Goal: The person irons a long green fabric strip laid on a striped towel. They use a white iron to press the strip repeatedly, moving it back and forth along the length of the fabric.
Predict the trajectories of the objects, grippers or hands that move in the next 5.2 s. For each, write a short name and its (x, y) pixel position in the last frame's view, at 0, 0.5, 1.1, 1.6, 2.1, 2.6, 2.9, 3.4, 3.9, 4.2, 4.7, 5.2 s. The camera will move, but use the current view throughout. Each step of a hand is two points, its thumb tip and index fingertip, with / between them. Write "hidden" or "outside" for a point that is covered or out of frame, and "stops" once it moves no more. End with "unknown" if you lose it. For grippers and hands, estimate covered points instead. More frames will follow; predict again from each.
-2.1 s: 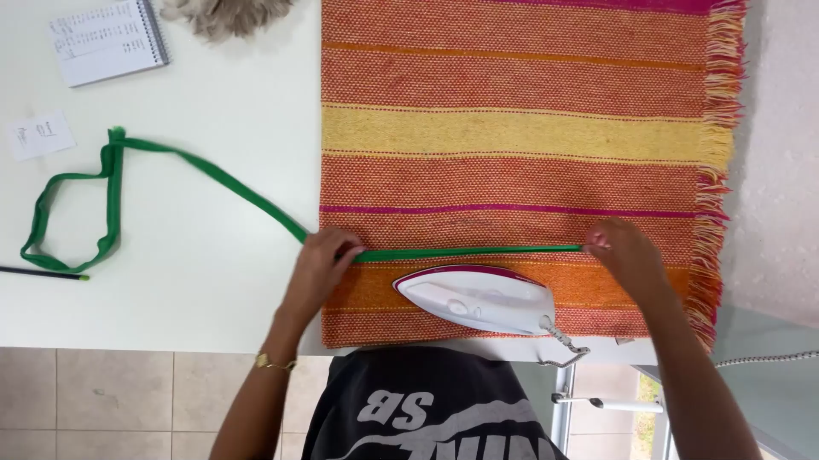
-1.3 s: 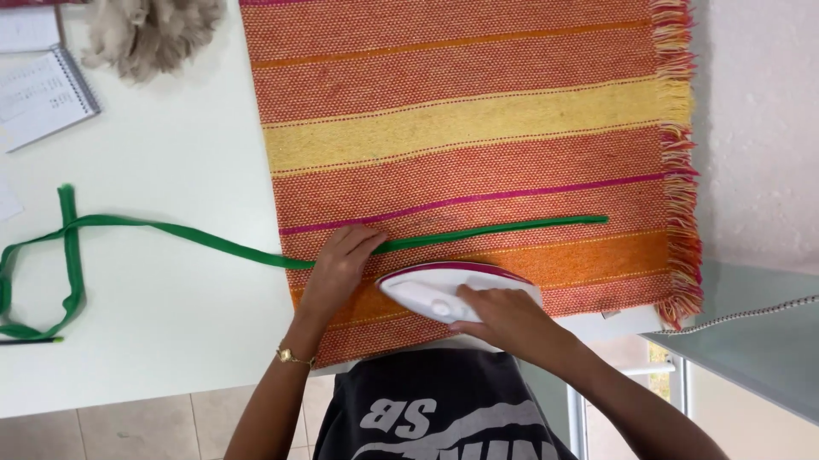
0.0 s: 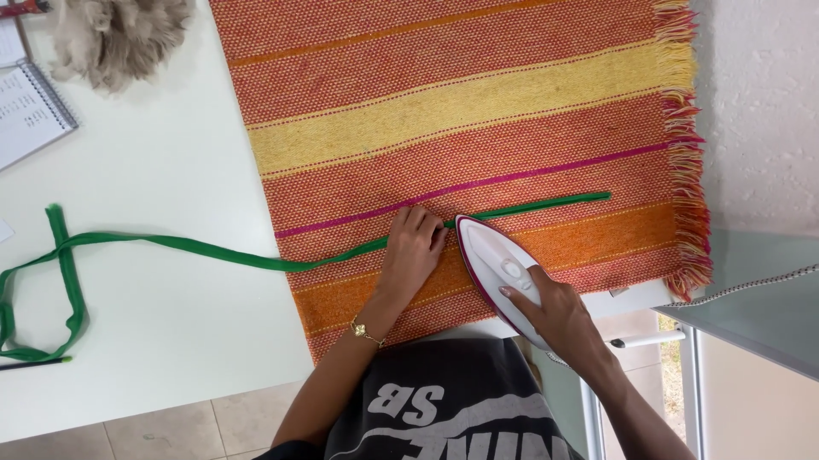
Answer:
white iron with magenta trim: (507, 276) (493, 271) (482, 268) (468, 267) (462, 267) (465, 268) (465, 266) (465, 265) (463, 265) (454, 265) (440, 262) (434, 263)
left hand: (444, 229)/(440, 230) (429, 234)/(429, 231) (420, 234)/(417, 235) (415, 237)/(412, 234) (401, 245)/(399, 240) (394, 254)/(405, 245) (393, 241)/(399, 237) (388, 240)/(406, 239) (390, 243)/(408, 238) (383, 248)/(402, 239) (379, 249)/(393, 240) (348, 252)/(337, 249)
right hand: (498, 293)/(515, 292) (486, 289)/(506, 295) (477, 287)/(496, 294) (468, 281)/(483, 288) (453, 278)/(468, 286) (458, 282)/(479, 290) (457, 284)/(479, 291) (451, 282)/(472, 286) (455, 278)/(471, 283) (445, 280)/(464, 285) (429, 277)/(448, 281) (427, 277)/(444, 283)

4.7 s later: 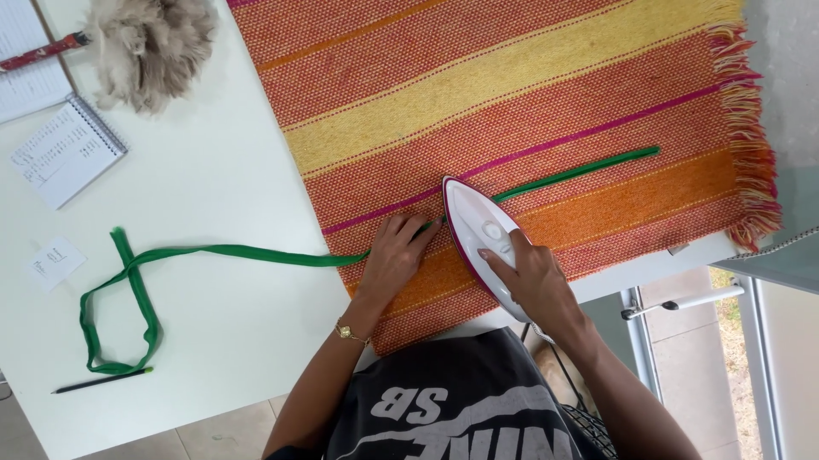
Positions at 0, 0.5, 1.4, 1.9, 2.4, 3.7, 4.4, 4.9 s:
white iron with magenta trim: (490, 240) (484, 242) (484, 244) (480, 242) (487, 244) (524, 219) (514, 218) (504, 222)
left hand: (424, 236)/(437, 225) (395, 242)/(384, 241) (397, 236)/(396, 235) (399, 246)/(403, 238) (424, 238)/(419, 232) (436, 226)/(430, 229) (418, 237)/(415, 238) (414, 237)/(408, 240)
right hand: (482, 256)/(500, 258) (480, 257)/(496, 261) (477, 257)/(495, 262) (475, 258)/(497, 265) (478, 261)/(502, 265) (533, 241)/(541, 218) (524, 240)/(529, 217) (514, 245)/(518, 220)

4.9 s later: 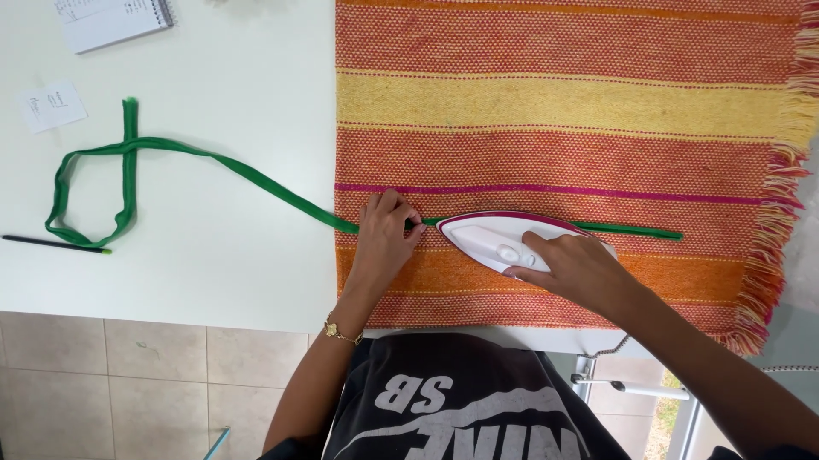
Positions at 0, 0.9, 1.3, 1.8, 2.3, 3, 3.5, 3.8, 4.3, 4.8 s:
white iron with magenta trim: (513, 245) (505, 245) (504, 245) (506, 244) (506, 245) (504, 246) (492, 244) (485, 244) (474, 242) (462, 241)
long green fabric strip: (319, 213) (310, 215) (304, 220) (309, 223) (310, 224) (305, 224) (303, 223) stops
left hand: (420, 226)/(413, 226) (387, 238)/(378, 219) (370, 219)/(374, 219) (378, 234)/(381, 227) (384, 232)/(382, 225) (377, 224)/(374, 224) (377, 227)/(372, 228) (375, 225)/(370, 227) (373, 228)/(369, 228) (368, 232)/(364, 228)
right hand: (515, 270)/(527, 248) (506, 272)/(518, 250) (505, 273)/(517, 252) (506, 270)/(520, 250) (505, 270)/(520, 250) (501, 271)/(517, 251) (490, 270)/(503, 250) (483, 272)/(498, 251) (470, 269)/(487, 248) (458, 267)/(474, 247)

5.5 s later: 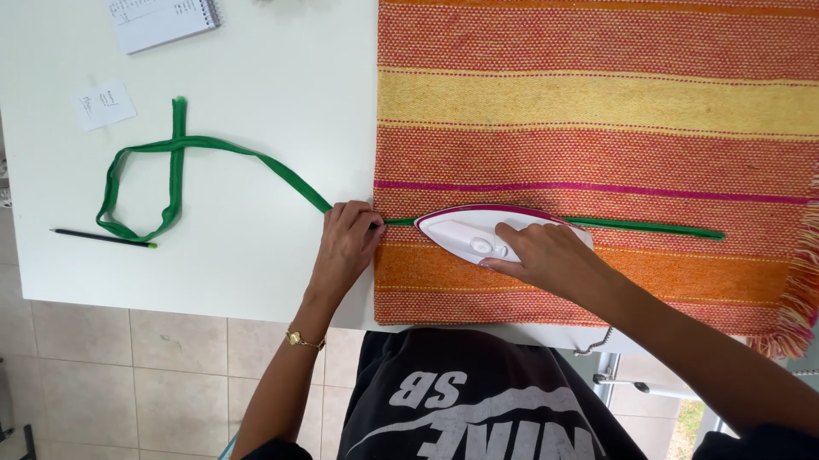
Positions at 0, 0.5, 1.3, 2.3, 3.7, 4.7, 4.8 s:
white iron with magenta trim: (493, 236) (480, 237) (466, 237) (460, 237) (444, 239) (460, 284) (460, 284)
long green fabric strip: (324, 206) (321, 206) (320, 206) (290, 225) (280, 226) stops
left hand: (381, 227)/(379, 227) (379, 228)/(376, 229) (378, 230)/(374, 228) (349, 232)/(353, 227) (347, 232)/(332, 222) (351, 234)/(348, 215) (352, 234)/(350, 217)
right hand: (487, 263)/(504, 243) (474, 263)/(491, 243) (459, 266)/(478, 244) (450, 264)/(470, 243) (430, 262)/(452, 240) (514, 243)/(515, 243) (592, 225)/(594, 212)

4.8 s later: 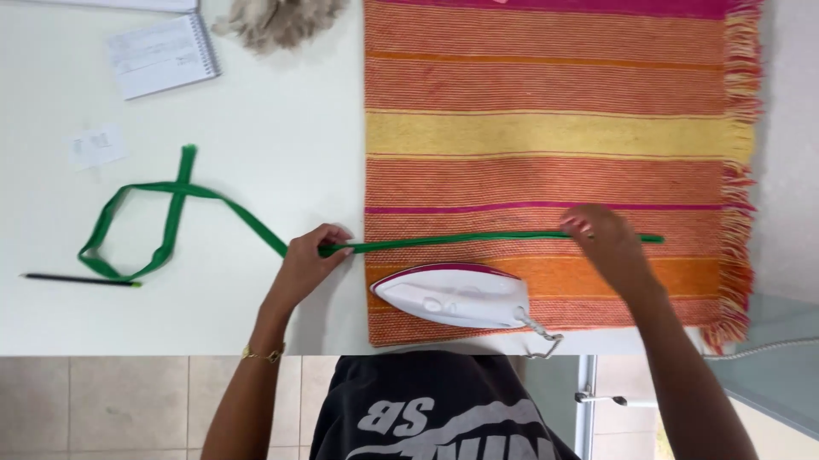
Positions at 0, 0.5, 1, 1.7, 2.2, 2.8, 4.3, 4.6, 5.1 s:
white iron with magenta trim: (452, 295) (452, 295) (452, 295) (454, 293) (475, 268) (478, 257) (570, 253) (600, 254) (688, 245)
long green fabric strip: (282, 248) (296, 242) (344, 236) (339, 236) (335, 236) (334, 234) (340, 235) (342, 236) (346, 235)
left hand: (351, 253)/(348, 238) (376, 243)/(373, 239) (348, 234)/(346, 231) (370, 255)/(379, 232) (430, 262)/(425, 224) (429, 261)/(434, 225) (501, 259)/(512, 224) (500, 263)/(510, 228) (505, 262)/(518, 226)
right hand: (563, 231)/(563, 220) (603, 247)/(602, 233) (633, 245)/(628, 234) (457, 322)/(468, 298) (470, 275)/(483, 280) (470, 257)/(485, 280) (577, 249)/(580, 273) (613, 246)/(612, 272) (702, 230)/(702, 255)

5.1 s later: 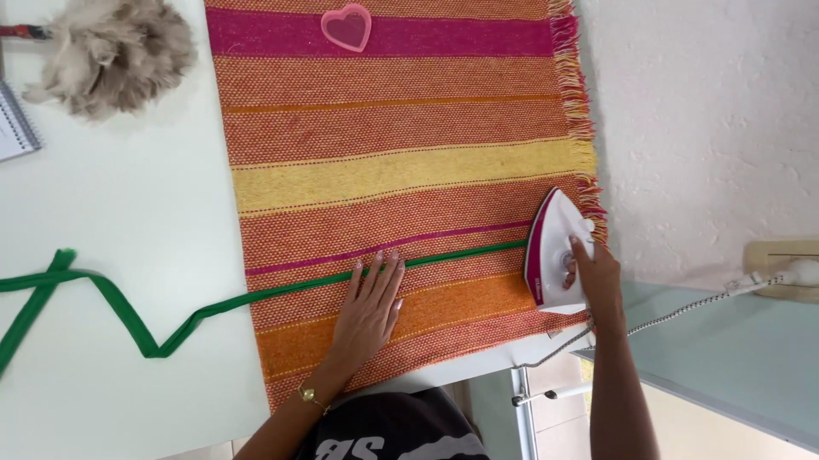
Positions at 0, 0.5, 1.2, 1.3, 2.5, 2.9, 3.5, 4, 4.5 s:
white iron with magenta trim: (561, 252) (447, 327) (453, 327) (453, 327) (450, 328) (470, 319) (486, 286) (491, 286) (489, 279)
long green fabric strip: (223, 307) (248, 302) (267, 307) (293, 302) (324, 289) (321, 288) (335, 281) stops
left hand: (400, 301)/(405, 264) (254, 298)/(249, 277) (291, 308)/(278, 301) (302, 305)/(288, 305) (188, 307)/(179, 302) (392, 282)/(394, 268) (414, 265)/(409, 263) stops
right hand: (566, 238)/(573, 258) (462, 362)/(455, 332) (490, 257)/(487, 250) (522, 239)/(523, 238) (471, 332)/(459, 308) (473, 335)/(478, 313) (495, 292)/(504, 281) (497, 295)/(505, 281) (490, 286)/(495, 269)

